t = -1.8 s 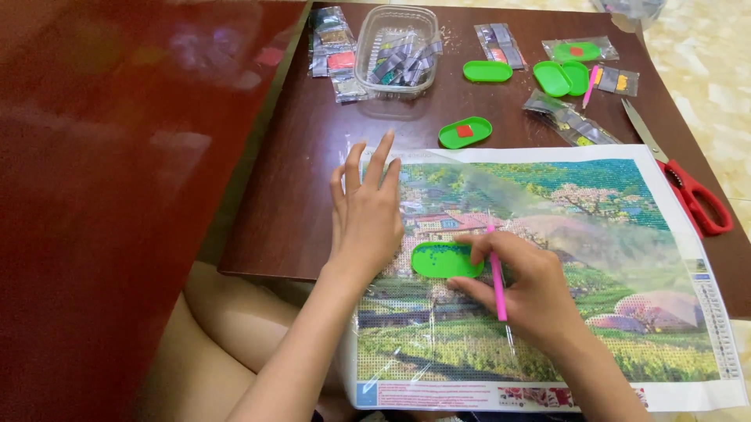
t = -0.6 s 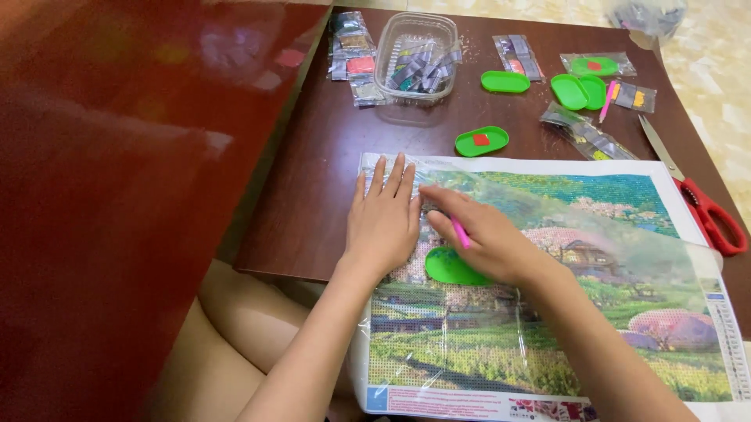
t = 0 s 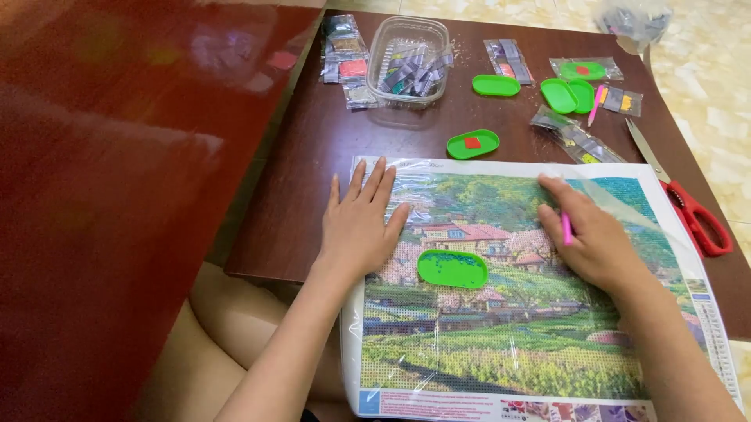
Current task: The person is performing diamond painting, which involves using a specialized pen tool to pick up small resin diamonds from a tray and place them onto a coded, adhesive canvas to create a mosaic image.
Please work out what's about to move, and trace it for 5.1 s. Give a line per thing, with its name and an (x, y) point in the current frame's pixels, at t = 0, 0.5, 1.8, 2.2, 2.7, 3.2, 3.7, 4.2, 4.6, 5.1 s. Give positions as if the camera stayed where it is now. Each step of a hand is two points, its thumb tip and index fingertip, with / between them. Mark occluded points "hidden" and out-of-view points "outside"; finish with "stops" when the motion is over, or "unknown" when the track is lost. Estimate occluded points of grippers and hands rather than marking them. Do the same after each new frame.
green tray with blue diamonds: (452, 268) (452, 268) (452, 268) (452, 268) (452, 268) (452, 268) (452, 268) (471, 244) stops
pink diamond painting pen: (567, 227) (535, 209) (529, 200) (556, 203) (547, 202) (543, 203) (509, 269) (540, 266) (534, 264) (533, 264)
diamond painting canvas: (534, 293) (529, 282) (516, 275) (520, 276) (522, 278) (521, 279) (521, 279) (513, 279) stops
clear plastic cover film: (530, 287) (527, 280) (514, 273) (518, 273) (520, 275) (516, 281) (518, 288) (507, 284) stops
left hand: (405, 205)/(391, 173) (463, 200)/(470, 171) (361, 155)/(355, 148) (355, 149)/(357, 152) (360, 148)/(364, 151) (368, 207)/(374, 211) (383, 214)/(384, 191) (404, 215)/(409, 221) (404, 226)/(416, 231) (406, 228)/(411, 244)
right hand: (543, 207)/(543, 175) (512, 199)/(520, 171) (513, 189)/(519, 166) (525, 186)/(534, 169) (518, 192)/(529, 172) (513, 191)/(526, 173) (454, 301)/(455, 237) (474, 269)/(494, 230) stops

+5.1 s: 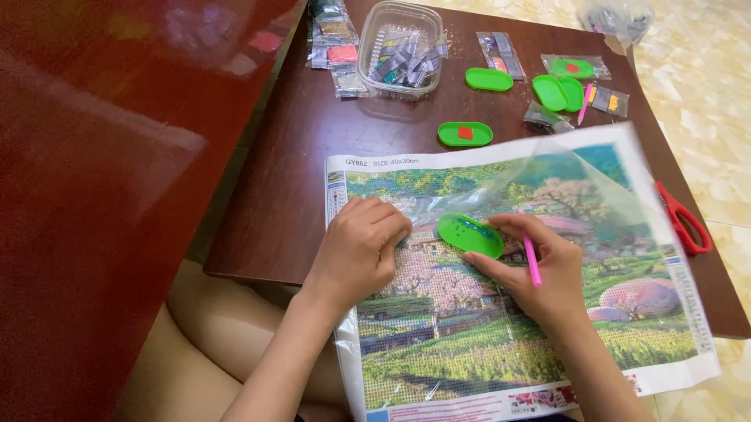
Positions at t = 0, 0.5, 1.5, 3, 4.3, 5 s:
green tray with blue diamonds: (471, 236) (496, 264) (522, 180) (492, 147) (457, 96) (449, 90)
pink diamond painting pen: (530, 257) (567, 278) (597, 190) (576, 149) (549, 94) (540, 87)
diamond painting canvas: (512, 272) (510, 275) (474, 247) stops
clear plastic cover film: (512, 279) (514, 294) (481, 259) stops
left hand: (405, 220)/(409, 237) (401, 235)/(400, 241) (510, 208)/(497, 147) (464, 175)/(444, 133) (426, 127)/(399, 81) (419, 123)/(400, 72)
right hand: (468, 260)/(491, 220) (505, 294)/(509, 248) (520, 208)/(542, 163) (502, 172)/(521, 121) (464, 123)/(484, 64) (460, 118)/(478, 62)

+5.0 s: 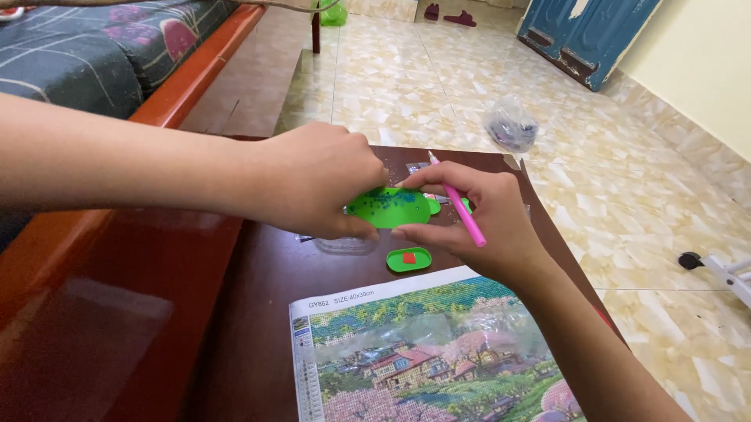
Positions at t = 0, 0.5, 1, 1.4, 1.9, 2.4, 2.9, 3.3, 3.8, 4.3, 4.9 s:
green tray with blue diamonds: (390, 207) (388, 205) (392, 212) (392, 212) (389, 205) (388, 221) (395, 222) (389, 221) (384, 231) (381, 231) (393, 221)
pink diamond painting pen: (460, 206) (462, 207) (463, 212) (465, 212) (461, 206) (459, 223) (465, 221) (461, 221) (450, 231) (446, 232) (459, 220)
left hand: (368, 236)/(346, 194) (366, 234)/(348, 190) (369, 241)/(354, 199) (375, 240)/(355, 199) (369, 235)/(350, 190) (365, 247)/(347, 205) (375, 247)/(357, 205) (360, 244)/(347, 206) (360, 257)/(346, 219) (357, 258)/(343, 215) (338, 259)/(331, 204)
right hand: (401, 233)/(409, 189) (398, 232)/(406, 186) (404, 239)/(414, 194) (405, 240)/(414, 193) (403, 232)/(412, 190) (402, 247)/(409, 203) (405, 248)/(414, 201) (401, 255)/(409, 208) (396, 262)/(402, 219) (394, 263)/(400, 219) (403, 251)/(408, 206)

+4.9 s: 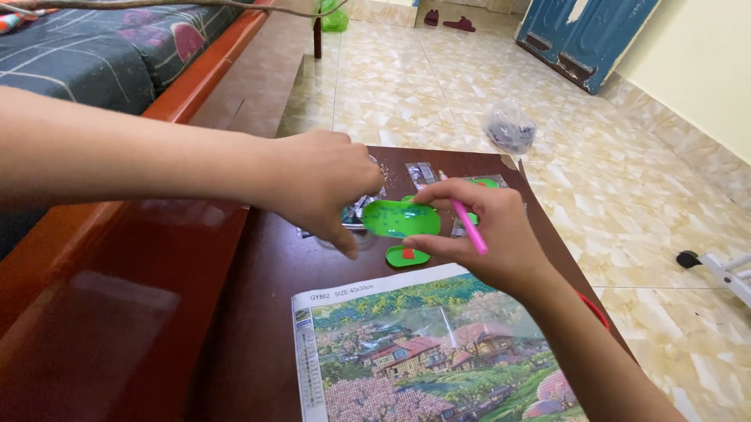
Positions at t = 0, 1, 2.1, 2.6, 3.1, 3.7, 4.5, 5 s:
green tray with blue diamonds: (400, 219) (411, 233) (410, 240) (422, 235) (426, 239) (464, 240) (478, 275) (459, 285)
pink diamond painting pen: (466, 218) (475, 231) (476, 238) (490, 233) (493, 236) (531, 241) (519, 288) (510, 298)
left hand: (346, 257)/(338, 202) (348, 242)/(331, 200) (349, 234)/(345, 194) (356, 260)/(332, 227) (359, 266)/(337, 223) (427, 271)/(414, 232) (444, 290)/(441, 268) (410, 316)/(399, 263)
right hand: (410, 249)/(415, 204) (425, 254)/(431, 214) (420, 257)/(424, 215) (435, 257)/(439, 218) (436, 263)/(442, 222) (466, 260)/(476, 223) (475, 295)/(478, 261) (469, 307)/(471, 272)

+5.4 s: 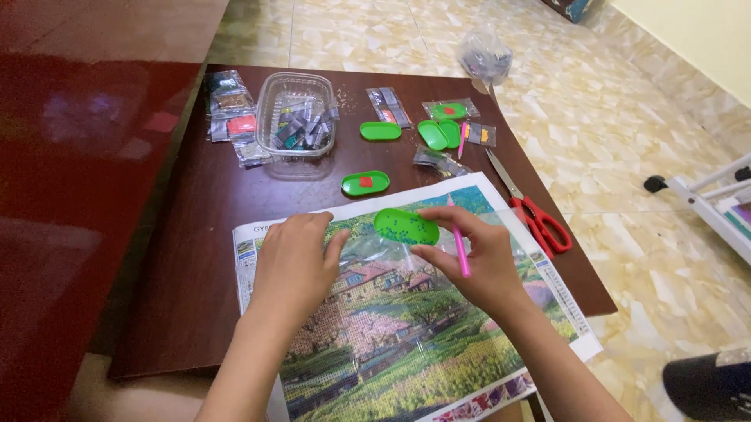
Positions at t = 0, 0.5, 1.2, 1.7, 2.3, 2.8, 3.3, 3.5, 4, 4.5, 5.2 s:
green tray with blue diamonds: (406, 227) (411, 229) (392, 242) (399, 241) (393, 246) (339, 255) (334, 262) stops
pink diamond painting pen: (459, 243) (465, 246) (453, 257) (457, 259) (447, 260) (386, 255) (384, 251) (402, 221) (390, 222) (378, 225) (364, 201)
diamond painting canvas: (408, 307) (415, 314) (424, 303) (409, 295) stops
clear plastic cover film: (417, 322) (424, 327) (440, 317) (429, 313) (429, 315) (427, 308) stops
left hand: (342, 235)/(327, 217) (350, 286)/(349, 249) (300, 302)/(324, 265) (293, 304)/(317, 269) (295, 296)/(314, 267) (332, 288)/(303, 257) (347, 283)/(324, 245) (346, 281)/(325, 248) stops
right hand: (413, 250)/(421, 213) (412, 250)/(426, 218) (403, 271)/(412, 229) (409, 270)/(416, 229) (406, 277)/(410, 235) (356, 274)/(351, 239) (346, 256)/(339, 224) (377, 204)/(357, 190) (355, 223)/(359, 231) (347, 228)/(352, 234) (333, 206)/(335, 213)

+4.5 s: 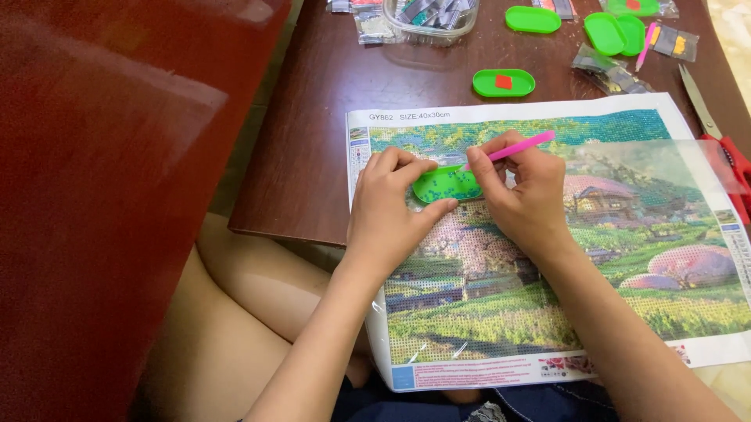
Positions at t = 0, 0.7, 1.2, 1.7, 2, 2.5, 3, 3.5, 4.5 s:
pink diamond painting pen: (512, 149) (499, 117) (485, 121) (502, 124) (514, 140) (513, 140) (505, 115) (487, 118) (484, 122)
right hand: (471, 147)/(475, 156) (458, 119)/(457, 128) (445, 126)/(449, 136) (462, 125)/(461, 136) (475, 140)/(475, 155) (476, 138)/(474, 154) (467, 115)/(460, 129) (450, 120)/(450, 135) (446, 124)/(447, 137)

